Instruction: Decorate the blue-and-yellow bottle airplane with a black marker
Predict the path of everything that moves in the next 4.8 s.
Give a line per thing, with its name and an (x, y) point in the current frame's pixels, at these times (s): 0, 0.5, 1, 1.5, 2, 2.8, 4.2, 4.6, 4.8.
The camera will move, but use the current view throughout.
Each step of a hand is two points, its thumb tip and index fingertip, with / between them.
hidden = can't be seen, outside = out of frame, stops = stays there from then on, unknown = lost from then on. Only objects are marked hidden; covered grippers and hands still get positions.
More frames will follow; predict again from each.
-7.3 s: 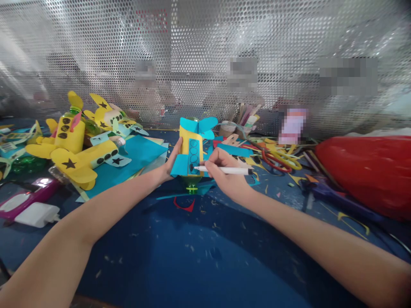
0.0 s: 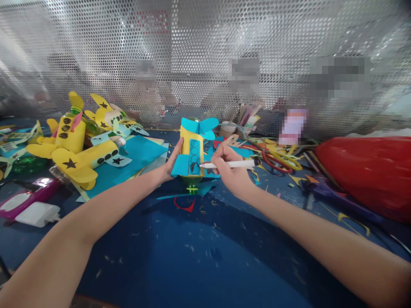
left hand: (184, 142)/(205, 149) (183, 141)/(201, 147) (182, 139)/(199, 141) (181, 140)/(200, 142) (183, 141)/(203, 147) (182, 139)/(199, 139) (182, 140)/(198, 140) (184, 140)/(201, 143) (181, 139)/(197, 139)

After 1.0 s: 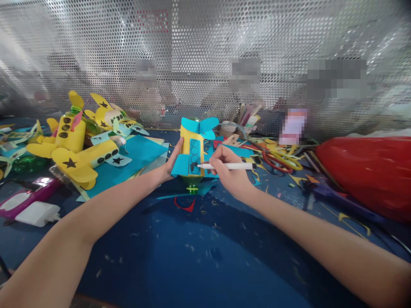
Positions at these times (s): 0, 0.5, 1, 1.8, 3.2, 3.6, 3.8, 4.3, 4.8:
white-barreled black marker: (227, 166) (227, 167) (229, 165) (230, 164) (230, 164) (230, 164) (231, 164) (230, 164) (233, 158)
right hand: (208, 159)/(218, 163) (206, 159)/(217, 163) (210, 158)/(220, 163) (211, 157)/(220, 163) (211, 157)/(220, 162) (212, 157)/(221, 163) (212, 157)/(222, 162) (210, 156)/(221, 163) (223, 141)/(220, 155)

